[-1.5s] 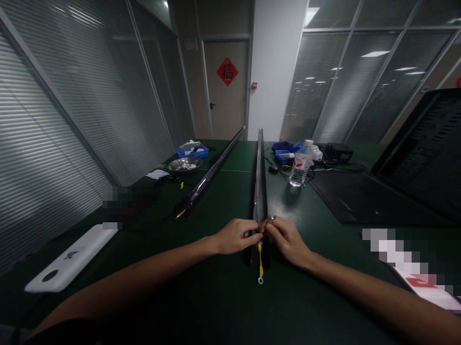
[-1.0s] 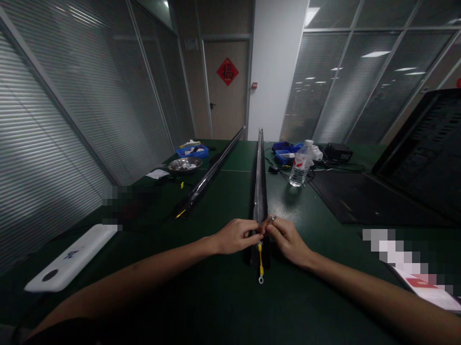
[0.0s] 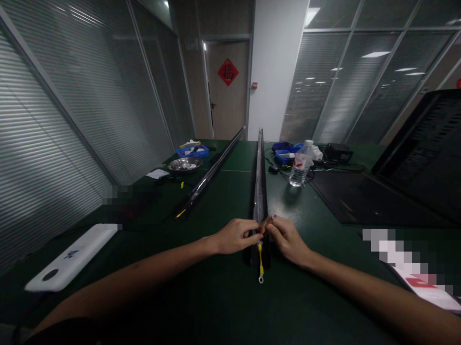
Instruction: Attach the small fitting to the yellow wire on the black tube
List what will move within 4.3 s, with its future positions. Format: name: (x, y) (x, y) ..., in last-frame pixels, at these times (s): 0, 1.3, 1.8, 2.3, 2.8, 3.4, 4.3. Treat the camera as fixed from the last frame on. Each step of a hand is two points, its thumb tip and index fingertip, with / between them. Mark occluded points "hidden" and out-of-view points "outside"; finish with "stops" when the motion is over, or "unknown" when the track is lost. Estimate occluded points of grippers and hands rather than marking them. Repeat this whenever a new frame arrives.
right hand: (266, 225)/(261, 234) (264, 227)/(263, 236) (268, 224)/(263, 233) (265, 225)/(266, 236) (264, 226)/(262, 235) (265, 225)/(263, 234) (266, 225)/(262, 219)

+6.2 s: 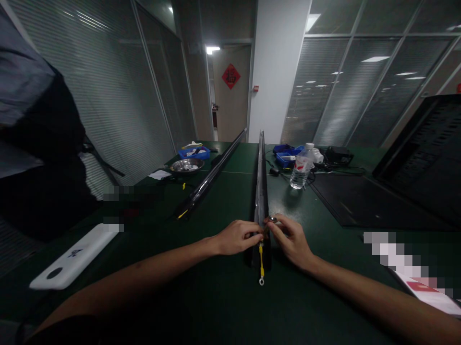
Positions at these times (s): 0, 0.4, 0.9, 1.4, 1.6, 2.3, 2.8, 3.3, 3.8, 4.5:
right hand: (269, 225)/(264, 225) (269, 227)/(266, 226) (268, 227)/(265, 226) (270, 224)/(268, 232) (270, 226)/(266, 228) (268, 227)/(265, 229) (271, 224)/(267, 231) (269, 225)/(266, 229) (271, 224)/(268, 233) (270, 225)/(268, 234)

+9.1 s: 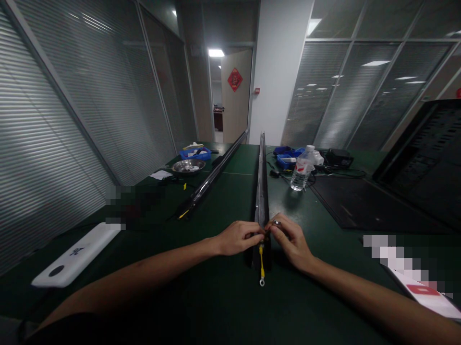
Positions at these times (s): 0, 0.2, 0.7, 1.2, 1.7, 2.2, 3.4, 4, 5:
right hand: (272, 228)/(267, 234) (272, 226)/(269, 235) (270, 226)/(267, 234) (271, 227)/(267, 235) (271, 227)/(268, 235) (269, 227)/(266, 232) (270, 227)/(266, 234) (270, 226)/(266, 224) (280, 223)/(271, 220)

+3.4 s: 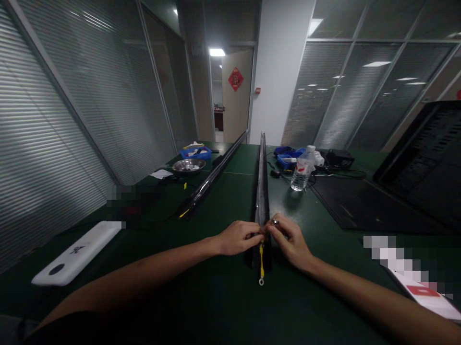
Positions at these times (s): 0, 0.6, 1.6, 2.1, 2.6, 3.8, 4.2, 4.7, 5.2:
right hand: (270, 227)/(266, 234) (270, 226)/(267, 224) (280, 223)/(271, 221) stops

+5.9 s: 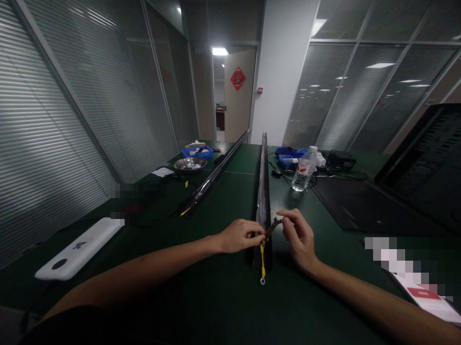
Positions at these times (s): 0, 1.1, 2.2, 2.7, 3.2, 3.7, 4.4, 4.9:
right hand: (286, 220)/(276, 216) (272, 227)/(267, 227) (270, 228)/(268, 231) (272, 227)/(270, 234) stops

